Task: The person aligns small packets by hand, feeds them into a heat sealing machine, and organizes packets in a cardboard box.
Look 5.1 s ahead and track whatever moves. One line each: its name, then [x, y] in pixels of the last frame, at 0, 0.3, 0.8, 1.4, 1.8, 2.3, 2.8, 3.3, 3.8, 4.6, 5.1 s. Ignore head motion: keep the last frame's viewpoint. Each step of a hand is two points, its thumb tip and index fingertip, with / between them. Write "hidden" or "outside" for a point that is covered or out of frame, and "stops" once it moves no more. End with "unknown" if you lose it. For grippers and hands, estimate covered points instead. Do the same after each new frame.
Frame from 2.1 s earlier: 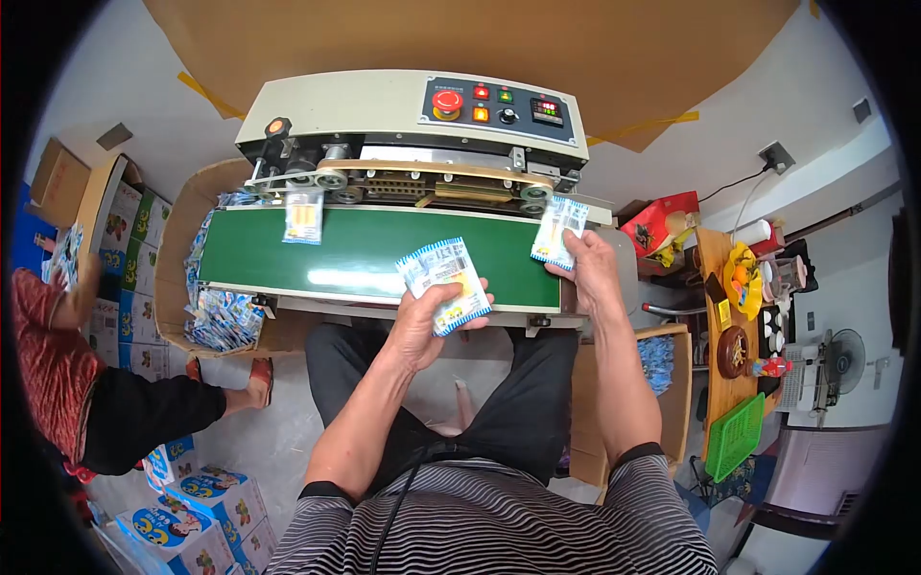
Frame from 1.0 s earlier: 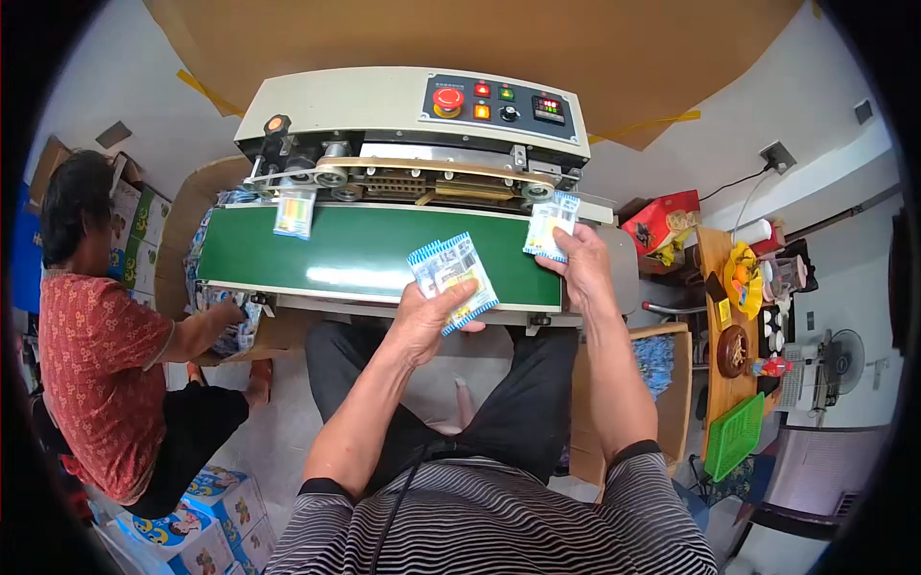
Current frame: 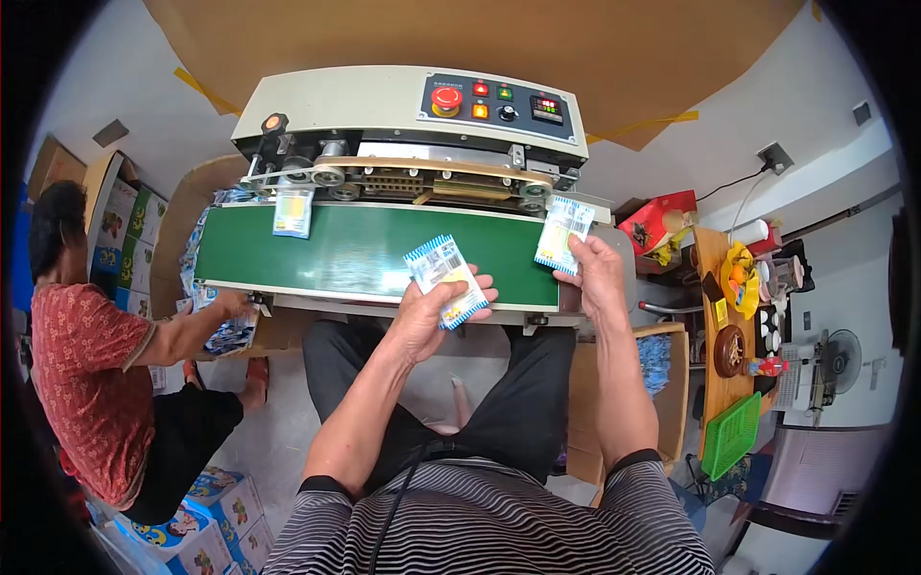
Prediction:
small blue-and-white packet: [564, 233] [531, 222] [390, 217] [390, 217] hidden hidden hidden hidden hidden hidden hidden
small blue-and-white packet: hidden hidden [542, 258] [494, 222] [494, 222] [494, 222] hidden hidden hidden hidden hidden
small blue-and-white packet: hidden hidden [468, 274] [465, 273] [530, 265] [513, 226] [353, 221] [353, 221] hidden hidden hidden
left hand: [468, 278]/[473, 266] [469, 278]/[470, 269] [497, 296]/[497, 279] [493, 309]/[494, 286] [509, 327]/[513, 312] [482, 321]/[489, 313] [430, 365]/[441, 358] [407, 381]/[417, 376] [400, 386]/[407, 381] [393, 401]/[398, 398] [421, 384]/[424, 381]
right hand: [571, 236]/[564, 237] [550, 219]/[542, 222] [548, 259]/[534, 255] [553, 232]/[544, 230] [534, 271]/[522, 268] [534, 218]/[525, 220] [465, 335]/[460, 328] [469, 378]/[467, 376] [470, 380]/[470, 380] [515, 390]/[512, 377] [645, 440]/[643, 439]

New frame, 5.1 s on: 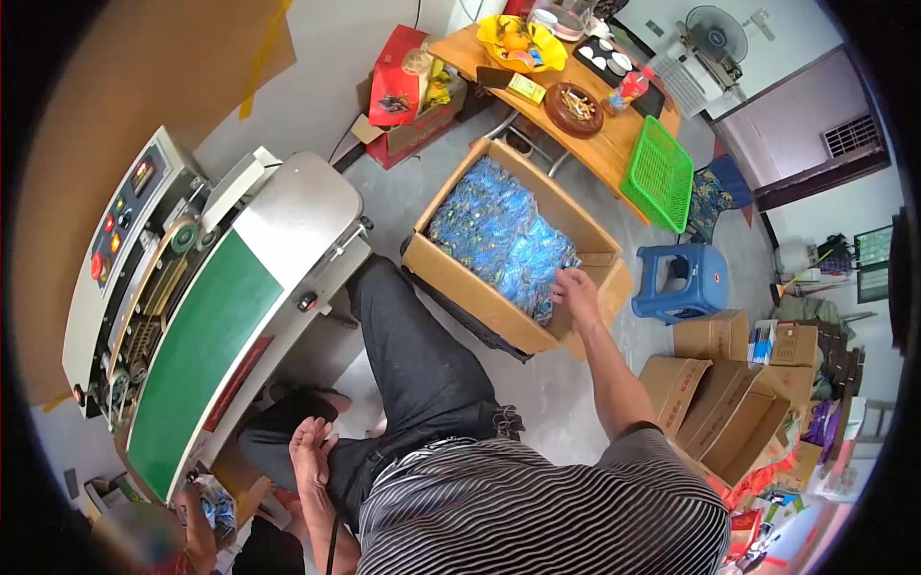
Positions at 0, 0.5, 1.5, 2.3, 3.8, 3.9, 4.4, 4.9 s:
bunch of blue cartoon packets: hidden hidden hidden [448, 357] [296, 474] [302, 467] [282, 453] [276, 463]
small blue cartoon packet: hidden hidden hidden hidden [233, 482] [225, 479] [239, 242] [207, 259]
left hand: [309, 425]/[313, 419] [313, 429]/[316, 425] [317, 429]/[319, 425] [441, 374]/[440, 308] [309, 475]/[280, 459] [314, 469]/[285, 457] [309, 457]/[284, 439] unknown
right hand: [556, 270]/[558, 267] [504, 262]/[520, 262] [491, 277]/[506, 262] [465, 364]/[418, 338] [244, 482]/[218, 486] [232, 479]/[213, 476] [230, 242]/[236, 243] [199, 257]/[206, 259]

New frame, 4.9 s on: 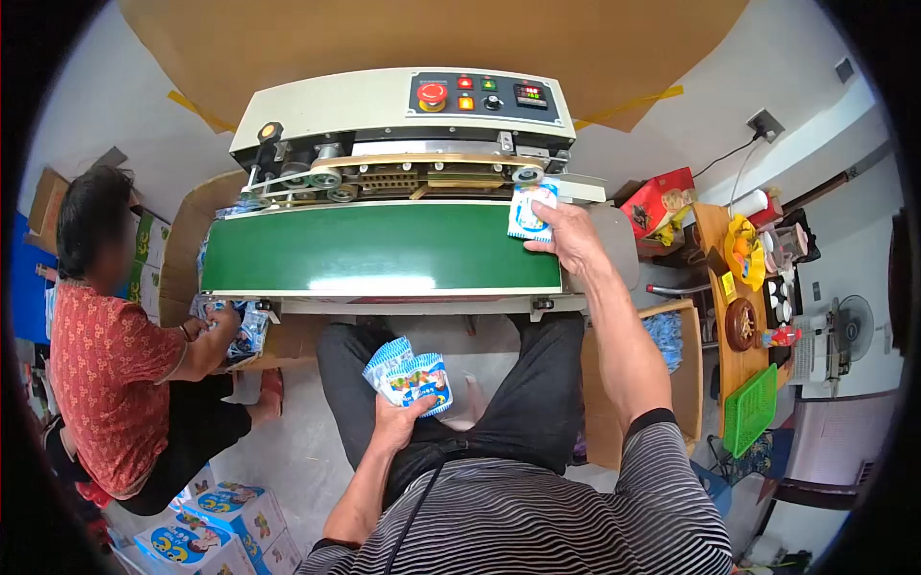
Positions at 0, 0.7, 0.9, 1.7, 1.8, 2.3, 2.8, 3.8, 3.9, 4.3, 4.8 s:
bunch of blue cartoon packets: [395, 384] [367, 384] [341, 388] [284, 368] [304, 358] [370, 329] [385, 317] [392, 297] [395, 294] [392, 286] [380, 275]
small blue cartoon packet: [532, 210] [340, 212] [293, 218] hidden hidden hidden hidden hidden hidden hidden hidden
small blue cartoon packet: hidden hidden hidden hidden hidden [584, 257] [521, 205] [247, 224] [247, 224] hidden hidden
small blue cartoon packet: hidden hidden hidden hidden hidden hidden hidden [476, 280] [524, 246] [537, 210] [411, 207]
right hand: [534, 203]/[525, 206] [350, 221]/[346, 229] [299, 226]/[300, 235] [315, 363]/[312, 353] [342, 354]/[338, 342] [573, 253]/[566, 241] [524, 206]/[515, 202] [494, 286]/[484, 281] [530, 257]/[522, 253] [547, 207]/[543, 211] [461, 279]/[454, 269]

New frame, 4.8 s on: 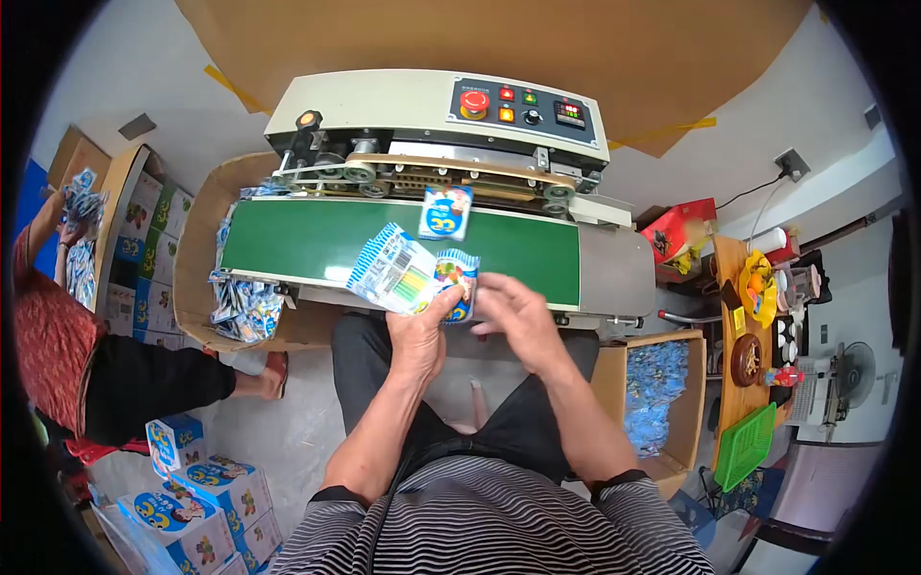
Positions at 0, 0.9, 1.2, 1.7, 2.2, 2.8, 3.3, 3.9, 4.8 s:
bunch of blue cartoon packets: [407, 276] [429, 270] [425, 271] [447, 277] [431, 294] [413, 288] [411, 278] [411, 275] [429, 270]
small blue cartoon packet: [456, 283] [586, 234] [565, 227] [439, 212] [439, 212] hidden hidden hidden hidden
small blue-and-white packet: hidden hidden hidden hidden [475, 304] [489, 291] [582, 234] [491, 218] [491, 218]
small blue-and-white packet: hidden hidden hidden hidden hidden hidden [444, 279] [451, 278] [552, 222]
left hand: [454, 290]/[435, 264] [462, 285]/[453, 264] [463, 291]/[450, 267] [485, 309]/[474, 282] [463, 319]/[445, 285] [448, 300]/[430, 272] [433, 287]/[412, 263] [438, 280]/[414, 256] [464, 281]/[451, 259]
right hand: [486, 289]/[479, 278] [592, 240]/[586, 230] [570, 229]/[564, 224] [484, 291]/[478, 284] [487, 306]/[494, 295] [500, 297]/[497, 284] [587, 240]/[587, 228] [546, 238]/[552, 227] [555, 224]/[547, 221]

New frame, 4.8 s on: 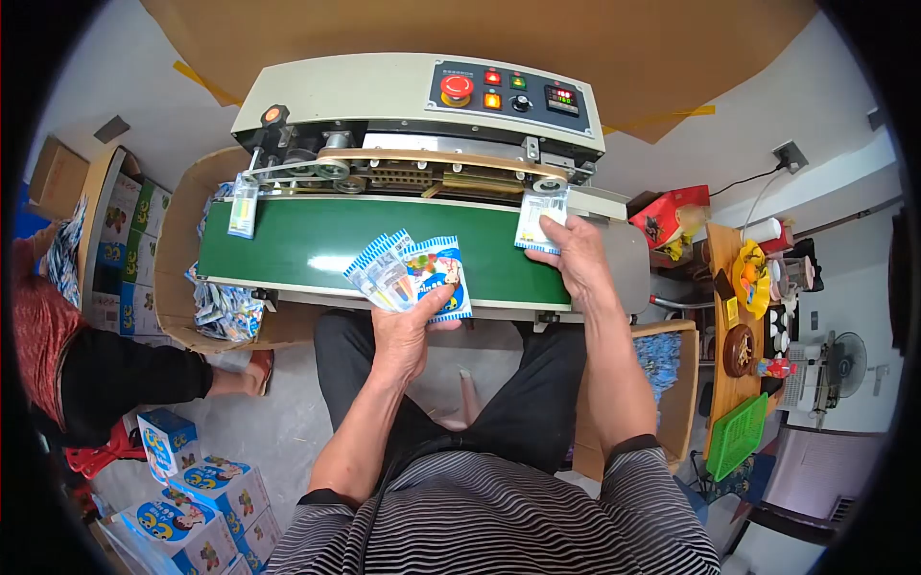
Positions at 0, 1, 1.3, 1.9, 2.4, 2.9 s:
bunch of blue cartoon packets: [409, 276] [425, 275] [429, 280] hidden hidden hidden
small blue-and-white packet: [543, 218] [270, 204] [270, 204] hidden hidden hidden
small blue cartoon packet: [439, 277] [546, 222] [461, 215] [461, 215] [461, 215] hidden
small blue-and-white packet: hidden hidden hidden [558, 225] [429, 212] [429, 212]
small blue-and-white packet: hidden hidden hidden [442, 279] [466, 291] [564, 227]
left hand: [447, 288]/[433, 263] [454, 292]/[450, 275] [460, 299]/[453, 281] [466, 295]/[475, 294] [490, 325]/[488, 328] [491, 345]/[493, 340]
right hand: [546, 220]/[536, 216] [553, 221]/[545, 219] [521, 251]/[512, 244] [563, 227]/[554, 222] [499, 286]/[492, 272] [568, 224]/[558, 225]

